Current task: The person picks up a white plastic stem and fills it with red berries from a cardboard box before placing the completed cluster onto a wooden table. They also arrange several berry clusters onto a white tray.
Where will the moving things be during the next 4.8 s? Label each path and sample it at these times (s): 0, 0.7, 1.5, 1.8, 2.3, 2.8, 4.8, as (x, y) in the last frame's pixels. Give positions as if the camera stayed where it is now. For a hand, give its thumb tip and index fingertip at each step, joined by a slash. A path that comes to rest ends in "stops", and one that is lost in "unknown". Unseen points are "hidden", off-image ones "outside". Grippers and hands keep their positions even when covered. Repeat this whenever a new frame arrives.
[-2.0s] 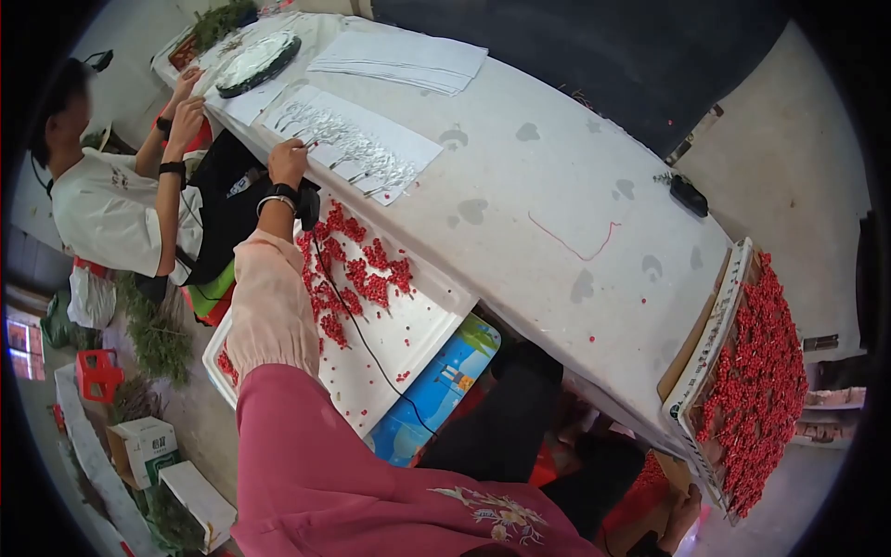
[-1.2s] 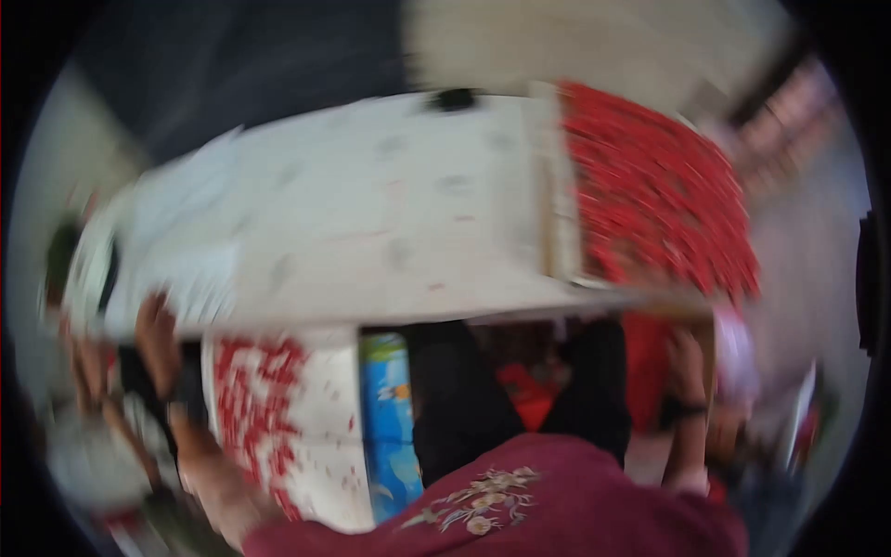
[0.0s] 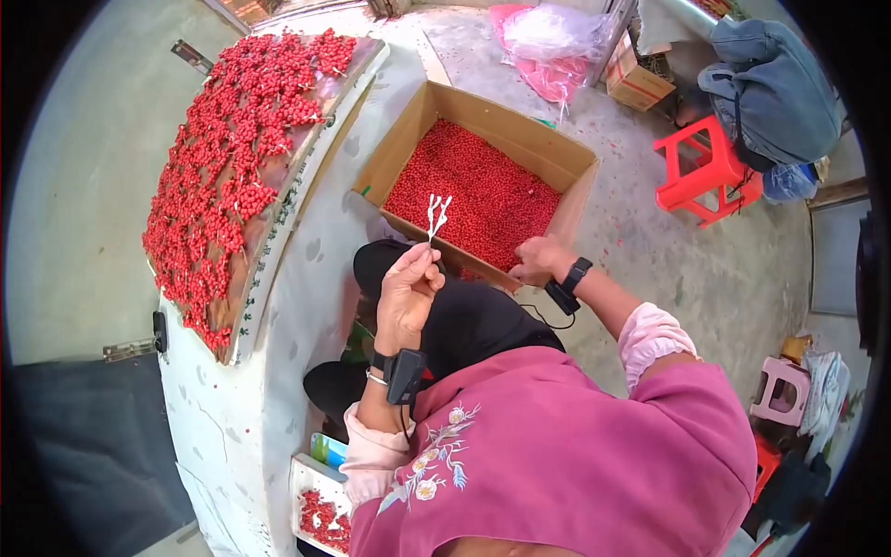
white branched plastic berry stem: (437, 217) (450, 210) (426, 177) (430, 168) (431, 168) hidden (426, 168)
left hand: (423, 253)/(426, 244) (428, 240)/(428, 231) (408, 190)/(405, 188) (416, 178)/(414, 175) (415, 181)/(412, 176) (415, 184)/(412, 180) (408, 180)/(407, 178)
right hand: (519, 270)/(524, 260) (511, 279)/(508, 276) (492, 217)/(498, 224) (477, 187)/(467, 192) (478, 155)/(482, 155) (448, 155)/(443, 154) (509, 232)/(517, 235)

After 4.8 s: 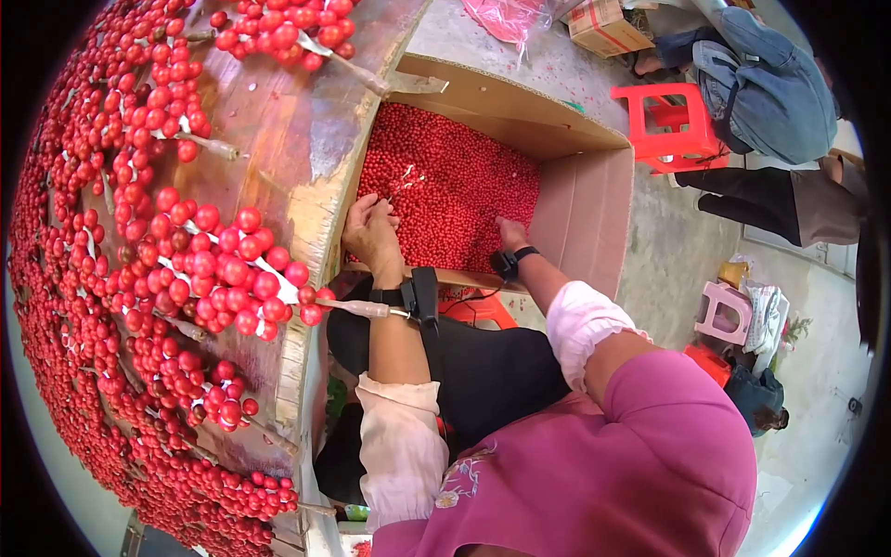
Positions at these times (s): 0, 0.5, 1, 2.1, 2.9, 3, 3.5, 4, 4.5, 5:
white branched plastic berry stem: (408, 178) (410, 178) (407, 180) (402, 181) (403, 174) (400, 175) (425, 183) (446, 183) (441, 188) (417, 207)
left hand: (383, 202)/(376, 196) (387, 197)/(379, 190) (384, 199)/(377, 192) (383, 201)/(375, 195) (387, 202)/(375, 192) (386, 202)/(373, 192) (409, 205)/(398, 190) (424, 217)/(407, 199) (422, 231)/(401, 214) (394, 246)/(375, 234)
right hand: (486, 219)/(491, 218) (446, 163)/(434, 149) (481, 206)/(491, 203) (467, 212)/(455, 225) (464, 210)/(456, 215) (459, 183)/(441, 186) (462, 119)/(439, 129) (509, 118)/(483, 123) (521, 142)/(497, 142) (448, 184)/(427, 192)

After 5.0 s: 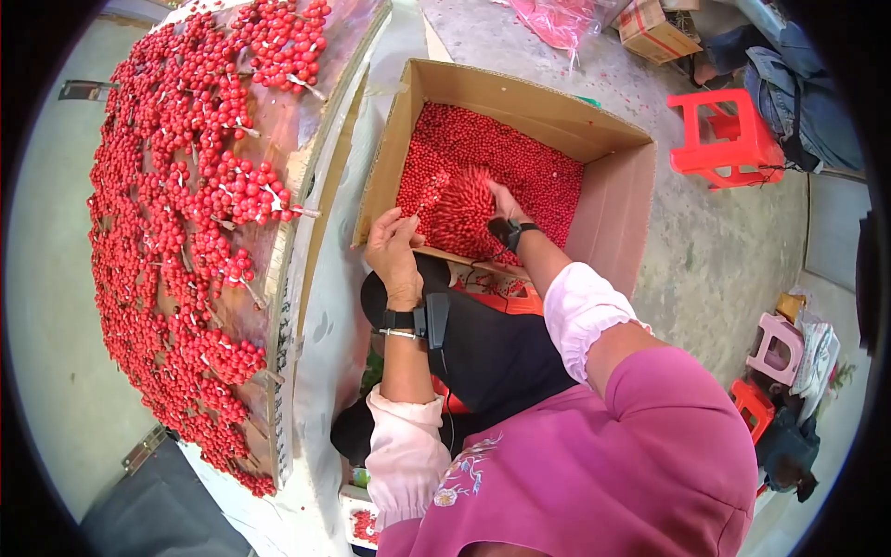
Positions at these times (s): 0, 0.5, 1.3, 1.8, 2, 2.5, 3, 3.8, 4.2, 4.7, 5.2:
white branched plastic berry stem: (434, 189) (463, 182) (463, 171) (459, 276) (363, 532) outside (464, 542) (481, 535) (494, 530) (488, 548) hidden
left hand: (412, 220)/(399, 210) (443, 203)/(430, 194) (439, 209)/(426, 194) (437, 289)/(427, 266) (375, 512)/(362, 492) outside (476, 537)/(477, 535) (489, 532)/(490, 531) (499, 523)/(499, 523) (481, 543)/(483, 539) outside
right hand: (482, 177)/(464, 184) (495, 112)/(472, 125) (517, 207)/(519, 193) (523, 232)/(518, 220) (535, 234)/(533, 224) (482, 233)/(481, 225) (490, 170)/(490, 169) (531, 178)/(523, 167) (531, 178)/(525, 166) (516, 217)/(515, 215) (508, 221)/(503, 221)

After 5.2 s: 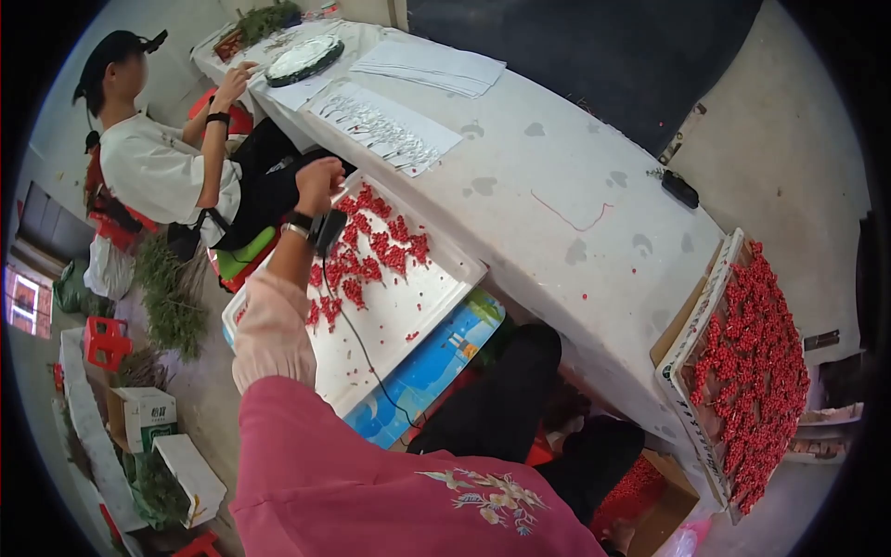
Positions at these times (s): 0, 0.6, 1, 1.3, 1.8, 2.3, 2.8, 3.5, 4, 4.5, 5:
white branched plastic berry stem: hidden (365, 130) (507, 247) (675, 429) (661, 492) (649, 484) (643, 484) stops
left hand: (338, 163)/(340, 161) (348, 131)/(348, 129) (379, 79)/(384, 78) (670, 429)/(663, 437) (652, 493)/(646, 495) (642, 485)/(638, 486) (637, 485)/(633, 485) stops
right hand: (617, 523)/(615, 520) (605, 548)/(608, 545) (602, 538)/(604, 539) (595, 526)/(589, 530) (565, 514)/(561, 516) (628, 514)/(632, 507) (575, 516)/(570, 513) (601, 514)/(596, 511) (637, 510)/(638, 501) (595, 506)/(591, 504) (649, 509)/(654, 507)

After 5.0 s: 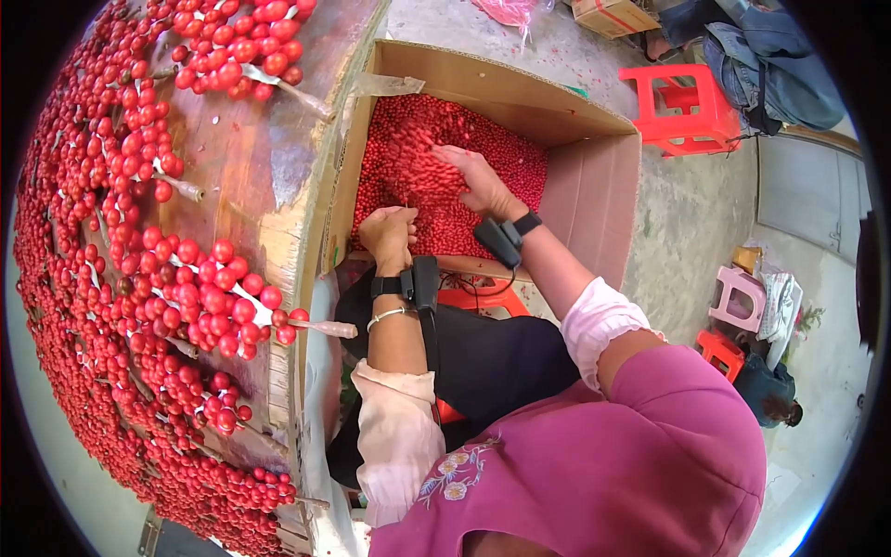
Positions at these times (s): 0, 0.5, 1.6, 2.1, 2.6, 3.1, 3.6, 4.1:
white branched plastic berry stem: (409, 182) (406, 180) (414, 176) (405, 171) (437, 182) (450, 191) (451, 196) (443, 193)
left hand: (412, 210)/(406, 210) (414, 206)/(402, 205) (409, 208)/(403, 207) (408, 201)/(399, 203) (428, 207)/(420, 206) (447, 217)/(438, 219) (444, 221)/(437, 222) (438, 222)/(434, 223)
right hand: (441, 172)/(432, 154) (462, 193)/(467, 193) (457, 142)/(449, 136) (444, 192)/(429, 188) (478, 107)/(456, 118) (495, 112)/(470, 122) (503, 129)/(471, 140) (521, 118)/(493, 125)

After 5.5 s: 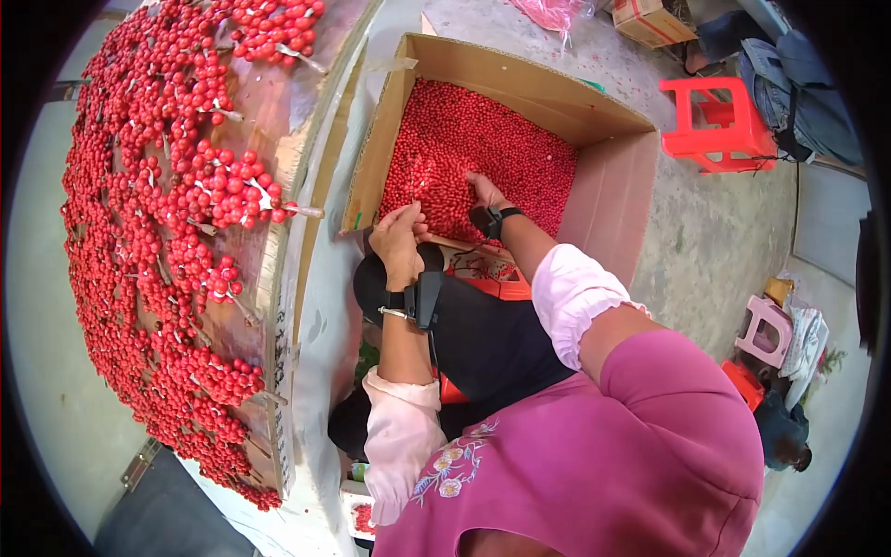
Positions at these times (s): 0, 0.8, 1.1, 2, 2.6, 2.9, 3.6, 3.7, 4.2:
white branched plastic berry stem: (420, 177) (431, 181) (436, 178) (429, 174) (429, 178) (431, 181) (435, 168) (437, 167) hidden
right hand: (460, 171)/(448, 179) (470, 116)/(448, 126) (474, 120)/(451, 127) (478, 172)/(480, 173) (463, 142)/(447, 149) (440, 143)/(425, 144) (493, 212)/(492, 197) (495, 215)/(496, 203) (497, 219)/(496, 205)

